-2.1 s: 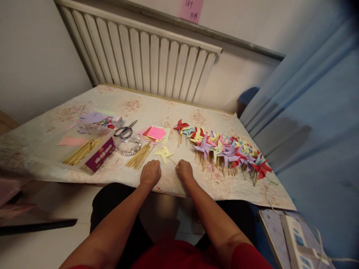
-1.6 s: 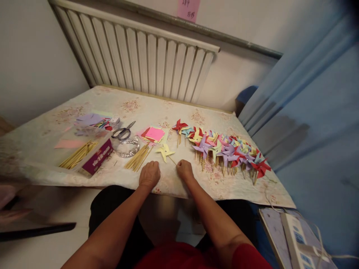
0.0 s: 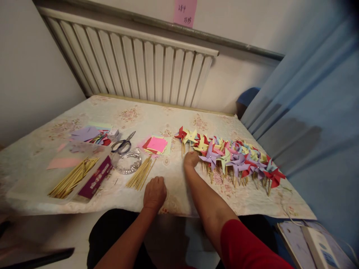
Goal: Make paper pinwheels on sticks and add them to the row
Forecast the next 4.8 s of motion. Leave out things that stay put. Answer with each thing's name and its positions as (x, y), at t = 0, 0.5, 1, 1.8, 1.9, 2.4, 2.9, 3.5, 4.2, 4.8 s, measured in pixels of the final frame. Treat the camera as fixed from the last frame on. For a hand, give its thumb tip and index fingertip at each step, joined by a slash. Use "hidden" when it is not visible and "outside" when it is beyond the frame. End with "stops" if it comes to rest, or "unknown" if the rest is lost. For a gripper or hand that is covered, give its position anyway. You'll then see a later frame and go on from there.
right hand: (192, 154)/(190, 153) (192, 152)/(191, 152) (189, 152)/(189, 150) (192, 161)/(189, 158) (192, 164)/(189, 161) (193, 180)/(189, 179) (192, 182)/(188, 182) stops

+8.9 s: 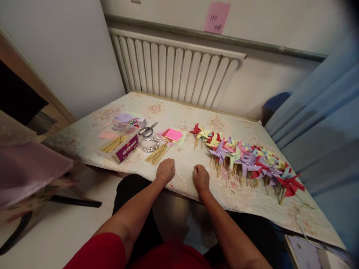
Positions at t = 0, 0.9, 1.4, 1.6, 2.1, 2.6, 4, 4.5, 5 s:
bright pink paper square: (174, 134) (174, 134) (174, 134) (174, 134) (174, 134) (174, 134) (172, 133) (180, 127) (190, 124)
left hand: (173, 164)/(173, 165) (174, 164)/(174, 163) (177, 159)/(178, 159) (178, 158)/(179, 159) (180, 157)/(180, 157) (180, 156)/(180, 156) stops
right hand: (197, 169)/(194, 169) (196, 169)/(194, 169) (195, 169)/(193, 168) (194, 168)/(193, 168) (194, 168)/(192, 168) (184, 143)/(183, 144) (175, 136)/(175, 138) (186, 127)/(185, 128) (196, 126)/(194, 126)

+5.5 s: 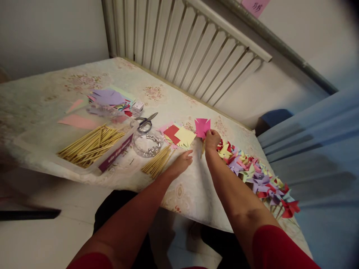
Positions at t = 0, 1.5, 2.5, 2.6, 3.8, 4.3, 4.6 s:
bright pink paper square: (203, 128) (205, 130) (203, 134) (203, 134) (209, 135) (211, 148) (213, 148)
pale yellow paper square: (185, 137) (186, 137) (187, 138) (187, 137) (178, 134) (183, 136) (182, 135)
left hand: (192, 161)/(193, 151) (188, 147)/(184, 137) (189, 150)/(190, 146) (189, 150)/(189, 148) (184, 141)/(186, 135) (187, 143)/(188, 136) (186, 143)/(187, 136)

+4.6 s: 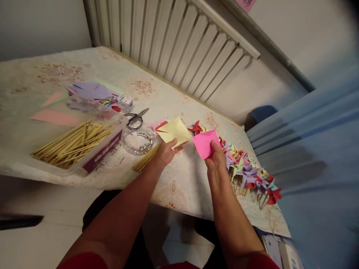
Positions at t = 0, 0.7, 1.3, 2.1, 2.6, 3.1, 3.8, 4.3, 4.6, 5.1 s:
bright pink paper square: (206, 143) (188, 177) (188, 177) (188, 177) (191, 178) (191, 180) (191, 180) (191, 181) stops
pale yellow paper square: (174, 132) (182, 139) (183, 134) (170, 131) stops
left hand: (179, 139)/(179, 132) (186, 147)/(188, 142) (187, 149)/(186, 147) (183, 155)/(182, 156) (185, 169)/(184, 170) (185, 172)/(184, 175) (185, 169)/(185, 172) (186, 168)/(184, 169) (186, 167)/(186, 169) (190, 163)/(190, 165)
right hand: (211, 139)/(214, 139) (202, 148)/(202, 148) (190, 131)/(192, 133) (193, 141)/(193, 139) (202, 180)/(201, 181) (202, 180)/(202, 179) (202, 173)/(198, 165) (207, 164)/(203, 159) (194, 159)/(191, 158) (193, 161)/(191, 159)

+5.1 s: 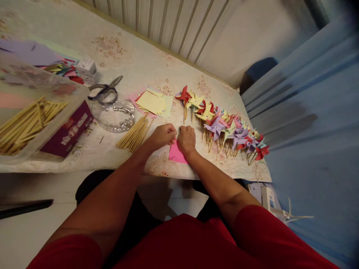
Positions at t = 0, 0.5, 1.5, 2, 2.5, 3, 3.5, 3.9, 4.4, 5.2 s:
left hand: (176, 134)/(176, 135) (177, 146)/(178, 146) (178, 145)/(178, 145) (178, 144)/(178, 145) (177, 145)/(177, 146) (166, 125)/(166, 127) (161, 123)/(163, 124) (160, 123)/(161, 123) (161, 122)/(162, 123) (165, 125)/(165, 126)
right hand: (182, 132)/(180, 130) (182, 131)/(180, 130) (183, 129)/(182, 128) (184, 126)/(184, 126) (191, 124)/(187, 122) (187, 118)/(182, 115) (162, 129)/(163, 127) (162, 128)/(162, 126) (162, 126)/(164, 124) (180, 127)/(175, 126)

